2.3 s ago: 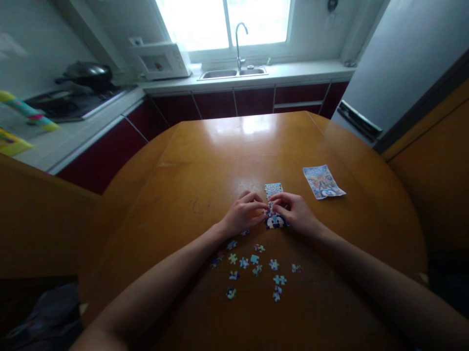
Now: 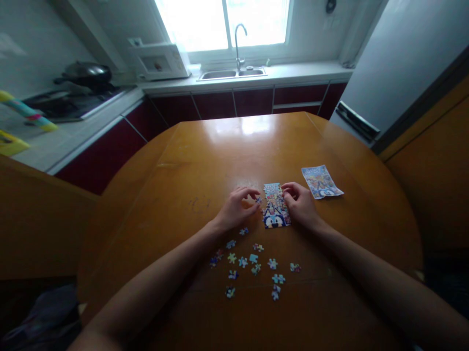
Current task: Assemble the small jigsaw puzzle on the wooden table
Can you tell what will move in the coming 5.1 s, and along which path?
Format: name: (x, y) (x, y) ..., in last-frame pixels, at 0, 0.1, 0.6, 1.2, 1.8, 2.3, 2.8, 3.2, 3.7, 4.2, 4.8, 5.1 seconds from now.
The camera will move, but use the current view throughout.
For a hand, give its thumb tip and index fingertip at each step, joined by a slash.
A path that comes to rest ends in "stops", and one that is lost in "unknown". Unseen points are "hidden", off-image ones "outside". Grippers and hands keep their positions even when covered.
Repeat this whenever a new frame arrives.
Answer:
white and lilac puzzle piece: (259, 201) (257, 202) (255, 231) (252, 235) stops
pink puzzle piece: (219, 253) (219, 253) (219, 253) (219, 253) (219, 253) (219, 253) (219, 253) (219, 253) (219, 253) (219, 253) (229, 232) (233, 222)
left hand: (257, 203)/(260, 195) (256, 204)/(259, 197) (254, 234)/(265, 228) (247, 204)/(252, 201) (245, 200)/(251, 199) (243, 202)/(251, 200) (241, 203)/(251, 202) (241, 205)/(249, 204) (240, 205)/(250, 204) (240, 206)/(249, 205) (223, 253)/(225, 253) (221, 255)/(221, 258)

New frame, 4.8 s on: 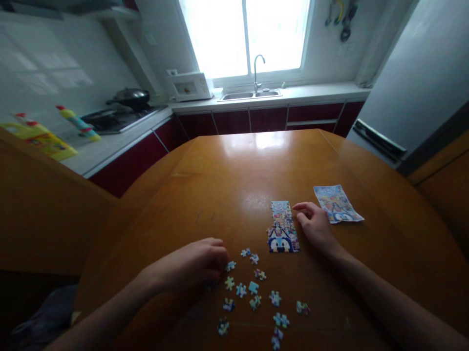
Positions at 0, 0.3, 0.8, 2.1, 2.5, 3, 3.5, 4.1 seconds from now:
pink puzzle piece: (229, 252) (235, 241) (244, 224) (269, 220) stops
left hand: (220, 276)/(223, 275) (218, 278)/(218, 281) (246, 225)/(246, 224) (268, 224)/(270, 224) (268, 226)/(273, 229) (257, 223)/(273, 227) (256, 218)/(270, 221) (255, 222)/(271, 223)
right hand: (298, 213)/(292, 209) (297, 211)/(290, 206) (291, 202)/(285, 199) (279, 213)/(275, 213) (281, 210)/(277, 212) (285, 211)/(275, 213) stops

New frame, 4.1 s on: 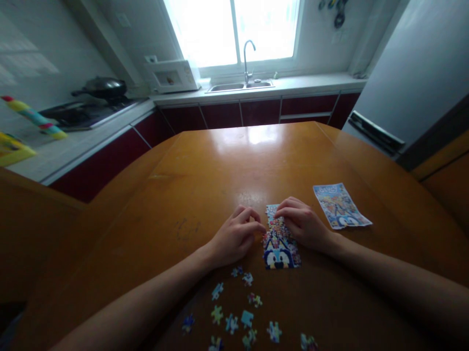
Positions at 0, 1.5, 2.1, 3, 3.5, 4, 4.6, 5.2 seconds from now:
yellow and pink multicolored puzzle piece: (254, 299) (254, 299) (254, 299) (254, 299) (254, 299) (257, 299) (261, 252) (266, 229)
left hand: (248, 233)/(267, 234) (246, 226)/(263, 230) (249, 235)/(270, 237) (248, 234)/(269, 231) (258, 241)/(267, 241) (254, 302)/(251, 301) (255, 257)/(257, 257) (264, 231)/(265, 229)
right hand: (285, 217)/(274, 222) (290, 206)/(282, 213) stops

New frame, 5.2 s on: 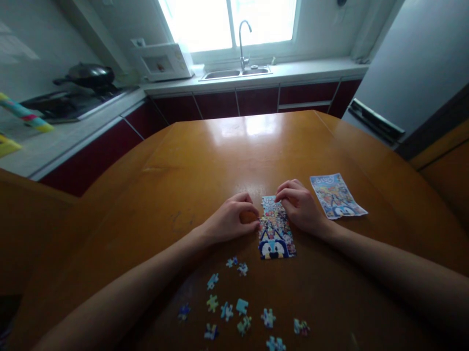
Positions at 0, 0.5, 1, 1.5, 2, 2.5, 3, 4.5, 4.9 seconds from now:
light green puzzle piece: (212, 303) (212, 303) (212, 303) (212, 303) (212, 303) (212, 303) (212, 303) (213, 304) (225, 270)
left hand: (259, 222)/(260, 220) (255, 223)/(265, 224) (252, 222)/(265, 224) (247, 215)/(259, 222) (253, 219)/(260, 226) (248, 218)/(259, 223) (253, 220)/(262, 225) (204, 311)/(204, 312) (218, 270)/(220, 271)
right hand: (282, 198)/(277, 205) (283, 199)/(277, 206) (278, 207)/(271, 215) (277, 215)/(267, 224) (275, 216)/(266, 226) (279, 207)/(271, 217) (277, 216)/(267, 226) (282, 198)/(275, 203) (282, 197)/(275, 202)

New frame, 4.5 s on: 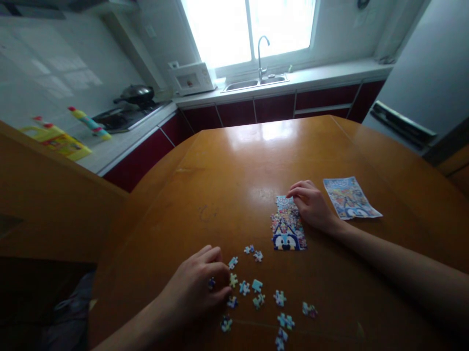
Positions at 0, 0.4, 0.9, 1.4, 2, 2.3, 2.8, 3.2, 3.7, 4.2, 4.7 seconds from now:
light green puzzle piece: (233, 280) (243, 253) (275, 210) stops
left hand: (226, 284)/(225, 285) (237, 252)/(239, 253) (273, 213)/(272, 210) (272, 215)/(278, 216) (271, 213)/(276, 214) (269, 208)/(273, 212) (273, 212)/(273, 217) (273, 212)/(276, 213) (275, 215)/(276, 216) (275, 214)/(275, 215) (272, 211)/(274, 213)

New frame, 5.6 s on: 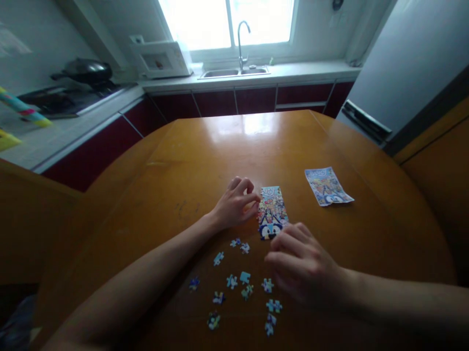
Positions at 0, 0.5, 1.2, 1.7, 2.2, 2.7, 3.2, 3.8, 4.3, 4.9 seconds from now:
light blue puzzle piece: (274, 305) (273, 305) (260, 194) (259, 197) stops
left hand: (258, 204)/(259, 203) (257, 203)/(259, 203) (251, 194)/(254, 193) (253, 199)/(258, 200) (249, 197)/(257, 202) (249, 198)/(258, 201) (249, 199)/(258, 201) (248, 198)/(257, 202) (246, 195)/(256, 199) (248, 198)/(259, 202)
right hand: (272, 264)/(270, 267) (279, 309)/(284, 311) (265, 195)/(265, 195) (263, 199)/(261, 198) (271, 196)/(262, 201) (268, 198)/(261, 203) (270, 195)/(261, 200) (275, 187)/(264, 194) (276, 185)/(268, 192) (272, 194)/(264, 202)

